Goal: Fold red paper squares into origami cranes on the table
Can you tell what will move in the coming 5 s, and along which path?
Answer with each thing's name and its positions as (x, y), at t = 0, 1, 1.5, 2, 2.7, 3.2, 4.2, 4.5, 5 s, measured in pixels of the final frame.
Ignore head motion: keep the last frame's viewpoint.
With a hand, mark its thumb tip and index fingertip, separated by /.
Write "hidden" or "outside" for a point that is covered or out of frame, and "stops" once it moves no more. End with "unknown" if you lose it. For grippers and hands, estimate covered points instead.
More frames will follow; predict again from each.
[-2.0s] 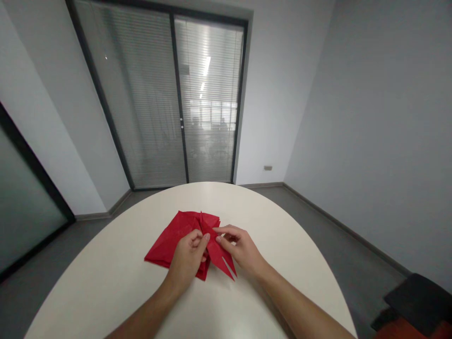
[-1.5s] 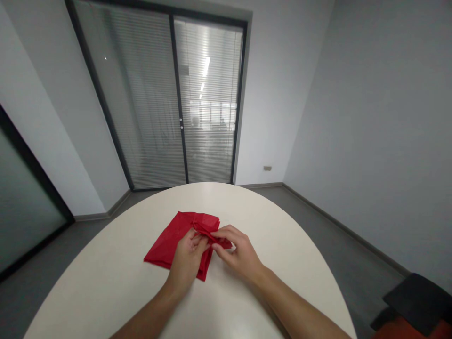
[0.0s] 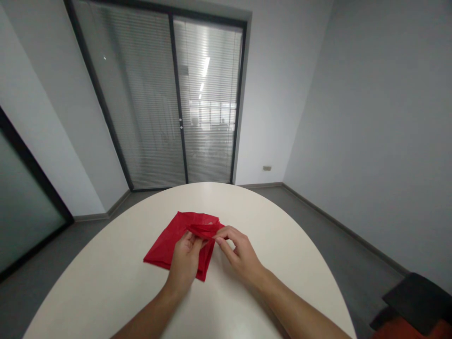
partly folded red origami crane: (206, 231) (208, 236) (209, 236) (211, 233) (217, 238) (219, 237) (221, 228) (222, 229) (216, 227)
left hand: (206, 232)/(209, 229) (209, 239)/(213, 237) (209, 239)/(214, 237) (211, 237)/(214, 231) (215, 239)/(211, 232) (212, 234)/(209, 237) (207, 233)/(206, 228) (207, 232)/(203, 231) (197, 226)/(196, 219)
right hand: (218, 239)/(213, 244) (218, 245)/(212, 245) (217, 247)/(210, 247) (217, 244)/(214, 246) (217, 242)/(215, 234) (220, 243)/(219, 235) (230, 230)/(225, 231) (235, 228)/(235, 230) (226, 257)/(228, 260)

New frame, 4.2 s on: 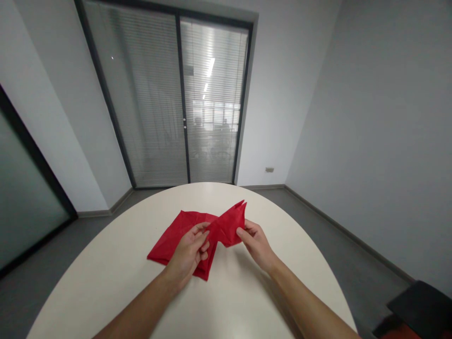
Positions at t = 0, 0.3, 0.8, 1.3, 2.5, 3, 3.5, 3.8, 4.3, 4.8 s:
partly folded red origami crane: (226, 227) (226, 229) (221, 226) (215, 222) (220, 231) (220, 229) (222, 229) (220, 232) (218, 232) (215, 232)
left hand: (212, 231)/(210, 227) (212, 231)/(208, 230) (202, 225)/(201, 218) (211, 232)/(205, 221) (218, 240)/(218, 239) (216, 237)/(217, 238) (217, 241)/(221, 246) (217, 245)/(223, 247) (214, 246)/(222, 245) (209, 235)/(210, 235)
right hand: (235, 229)/(229, 230) (240, 227)/(240, 229) (231, 256)/(233, 259) (218, 251)/(215, 225) (231, 230)/(225, 226) (225, 234)/(226, 230) (226, 234)/(230, 230) (226, 233)/(227, 236) (227, 235)/(226, 238) (229, 235)/(229, 238)

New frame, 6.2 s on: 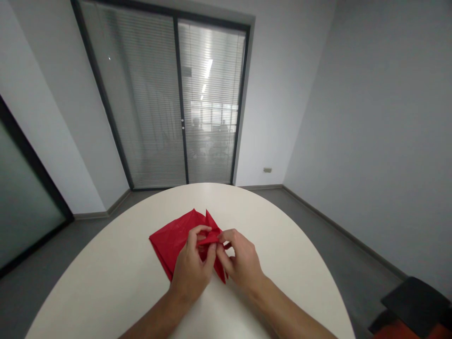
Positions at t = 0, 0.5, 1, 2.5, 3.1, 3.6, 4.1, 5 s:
partly folded red origami crane: (212, 239) (214, 243) (209, 232) (215, 234) (222, 238) (217, 244) (209, 248) (210, 256)
left hand: (209, 242)/(208, 229) (201, 236)/(206, 232) (199, 235)/(199, 229) (202, 237)/(205, 232) (211, 253)/(217, 252) (202, 230)/(204, 232) (209, 233)/(209, 228) (211, 240)/(209, 223)
right hand: (221, 245)/(218, 245) (215, 251)/(209, 246) (220, 239)/(219, 233) (231, 223)/(225, 225) (233, 225)/(222, 221) (231, 234)/(235, 231) (221, 242)/(222, 229) (227, 248)/(232, 246)

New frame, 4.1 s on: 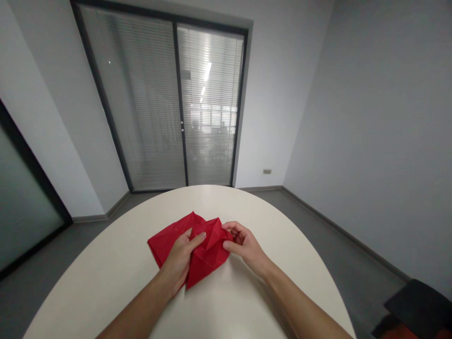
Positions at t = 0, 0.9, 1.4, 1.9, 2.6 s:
partly folded red origami crane: (210, 250) (211, 257) (217, 242) (217, 238) (221, 242)
left hand: (210, 234)/(209, 229) (212, 241)/(210, 225) (204, 232)/(201, 224) (213, 240)/(213, 250) (216, 251)/(213, 236)
right hand: (223, 243)/(223, 230) (228, 249)/(233, 247) (225, 245)/(229, 236) (222, 235)/(230, 234) (231, 231)/(228, 229)

